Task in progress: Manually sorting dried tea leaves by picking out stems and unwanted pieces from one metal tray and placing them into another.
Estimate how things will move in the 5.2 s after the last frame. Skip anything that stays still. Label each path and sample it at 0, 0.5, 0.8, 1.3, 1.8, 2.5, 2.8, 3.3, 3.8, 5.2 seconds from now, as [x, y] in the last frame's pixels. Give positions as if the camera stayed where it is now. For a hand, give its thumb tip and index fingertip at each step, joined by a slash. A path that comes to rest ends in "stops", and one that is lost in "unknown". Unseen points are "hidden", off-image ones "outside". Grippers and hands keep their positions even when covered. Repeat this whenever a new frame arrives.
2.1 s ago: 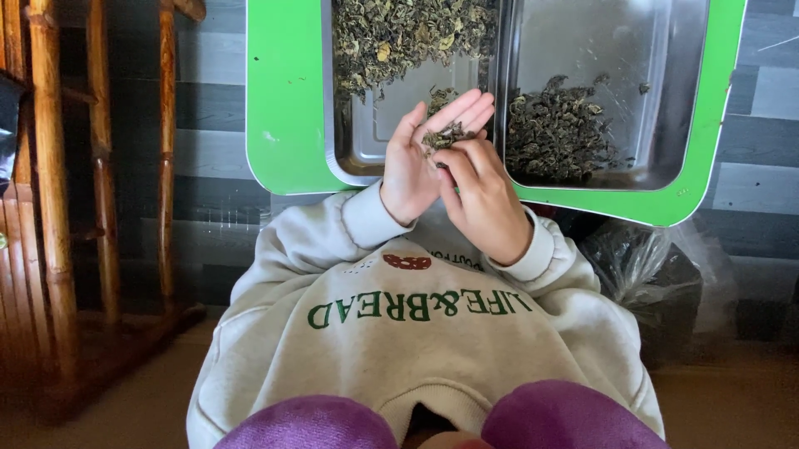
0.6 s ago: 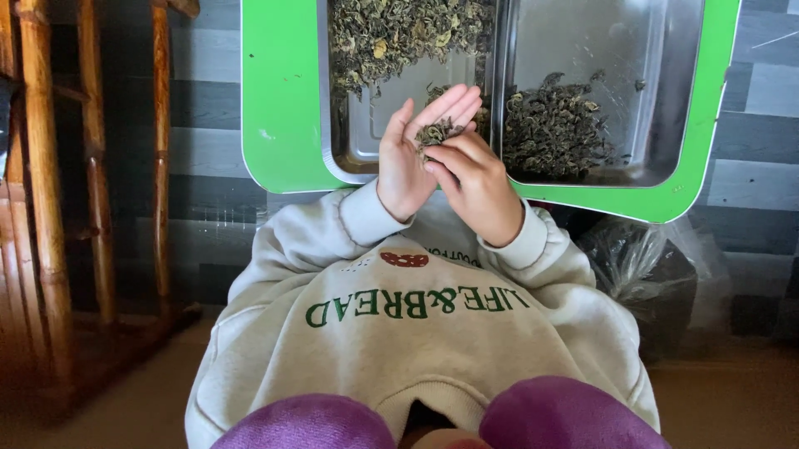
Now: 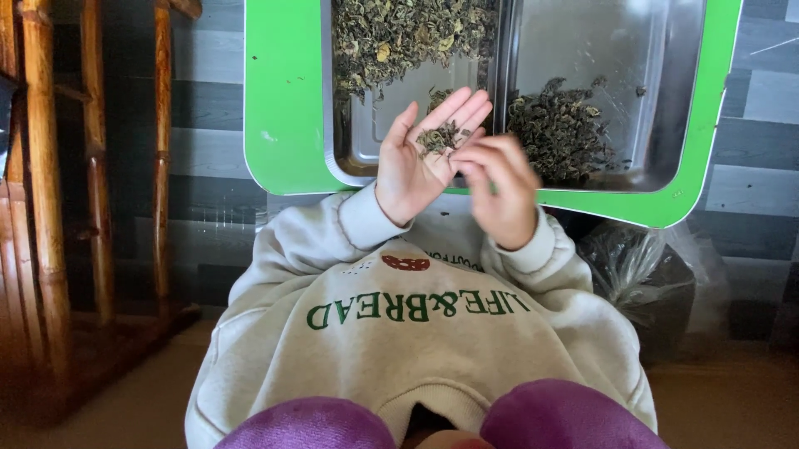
small handful of dried tea leaves: [441, 137] [427, 127] [426, 130] [427, 134] [431, 145] [426, 145] [415, 135] [419, 138] [416, 135] [412, 136]
left hand: [415, 105]/[468, 92] [394, 97]/[447, 78] [401, 99]/[455, 81] [402, 102]/[457, 84] [398, 117]/[450, 84] [391, 114]/[446, 83] [382, 108]/[432, 75] [386, 110]/[439, 77] [382, 106]/[438, 78] [396, 96]/[448, 84]
right hand: [469, 159]/[460, 153] [474, 240]/[471, 223] [441, 224]/[441, 208] [470, 218]/[474, 210] [439, 164]/[447, 153] [453, 158]/[457, 155] [537, 140]/[538, 147] [435, 159]/[439, 146] [495, 145]/[501, 143] [544, 156]/[544, 156]

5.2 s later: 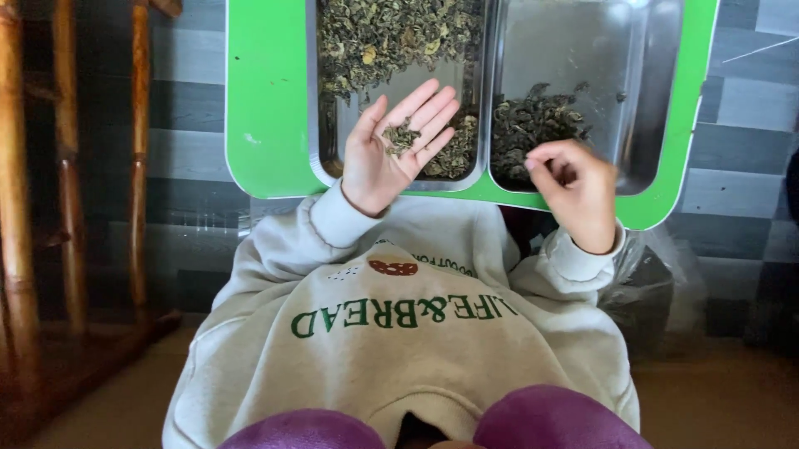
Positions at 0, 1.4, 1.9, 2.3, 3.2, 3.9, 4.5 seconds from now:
small handful of dried tea leaves: [401, 137] [408, 146] [416, 151] [428, 154] [418, 145] stops
left hand: [384, 97]/[436, 86] [372, 101]/[445, 97] [384, 100]/[462, 100] [387, 107]/[462, 100] [382, 99]/[451, 93] stops
right hand: [531, 158]/[531, 158] [429, 143]/[427, 132] [445, 141]/[442, 135] [452, 141]/[446, 144] [476, 153]/[470, 145] [419, 153]/[422, 147] [545, 151]/[550, 145]

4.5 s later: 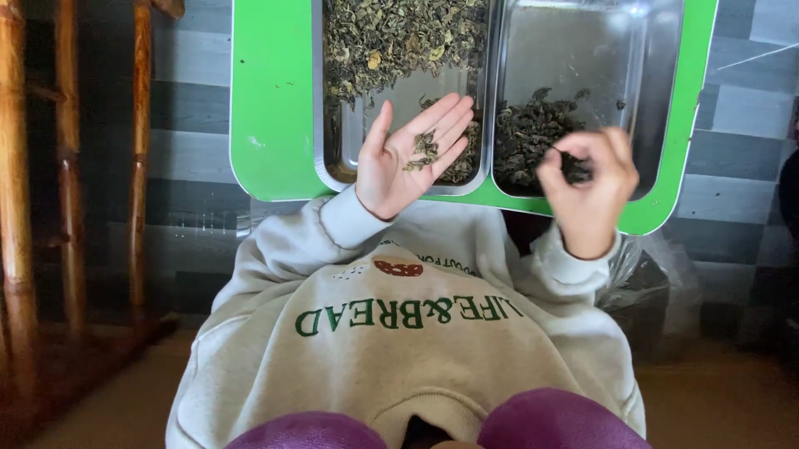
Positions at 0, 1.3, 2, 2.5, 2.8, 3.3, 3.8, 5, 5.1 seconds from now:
left hand: [382, 103]/[457, 97] [382, 118]/[435, 85] [366, 110]/[433, 83] [369, 110]/[435, 82] [371, 110]/[436, 81] [373, 104]/[443, 89] [374, 106]/[437, 83] [438, 136]/[477, 102] [435, 128]/[475, 108]
right hand: [548, 155]/[554, 150] [418, 163]/[433, 140] [428, 161]/[427, 142] [426, 154]/[423, 141] [426, 150]/[424, 144] [448, 146]/[444, 140] [433, 157]/[431, 153] [551, 159]/[544, 163] [557, 162]/[551, 166]

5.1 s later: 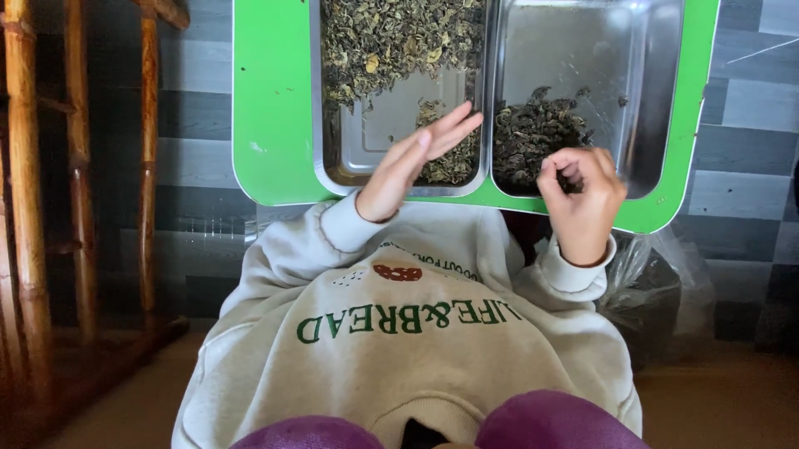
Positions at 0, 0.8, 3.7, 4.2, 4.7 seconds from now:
left hand: [427, 133]/[467, 111] [382, 123]/[397, 116] unknown
right hand: [554, 163]/[548, 167] [543, 160]/[545, 162] [465, 190]/[460, 176] [462, 187]/[458, 174] [465, 181]/[466, 177]

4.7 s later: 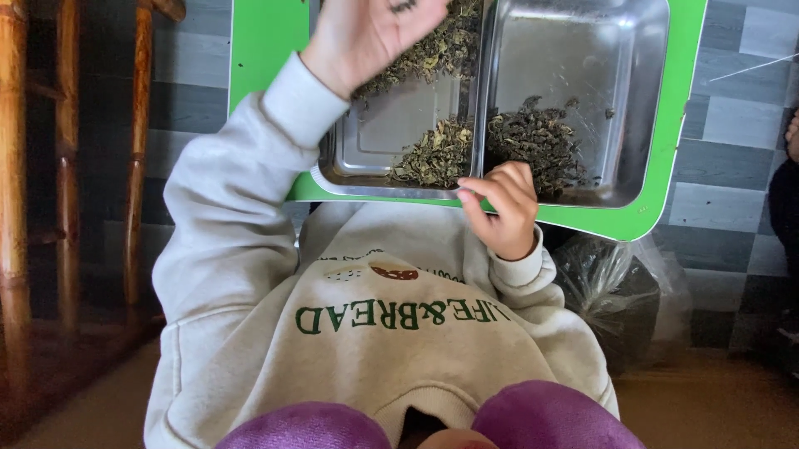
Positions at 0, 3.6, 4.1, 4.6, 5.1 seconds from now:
right hand: [461, 190]/[462, 185] [623, 205]/[612, 199] [622, 202]/[609, 192] stops

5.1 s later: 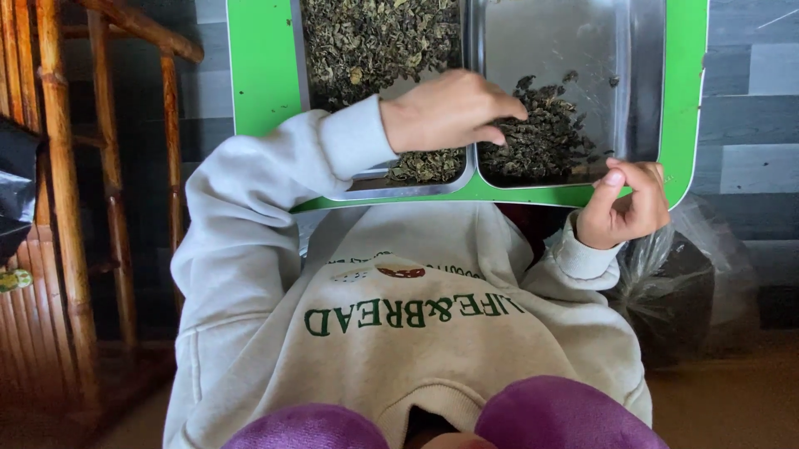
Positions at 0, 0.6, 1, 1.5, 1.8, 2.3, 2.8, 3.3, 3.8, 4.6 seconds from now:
pinch of dark dried tea leaves: hidden [416, 124] [415, 150] [414, 157] [416, 158] [435, 159] [434, 164] [434, 161] [437, 157] [424, 161]
left hand: [502, 147]/[524, 120] [418, 86]/[459, 84] [396, 111]/[447, 101] [394, 119]/[446, 100] [388, 114]/[453, 101] [380, 115]/[460, 101] [384, 120]/[459, 105] [384, 118]/[461, 104] [379, 119]/[456, 109] [376, 109]/[459, 104]
right hand: [619, 172]/[609, 162] [454, 151]/[456, 135] [425, 157]/[435, 131] [429, 154]/[427, 138] [480, 141]/[481, 128] [439, 169]/[442, 139] [440, 154]/[442, 145] [460, 147]/[461, 134] [459, 159]/[470, 135] [477, 158]/[478, 147]

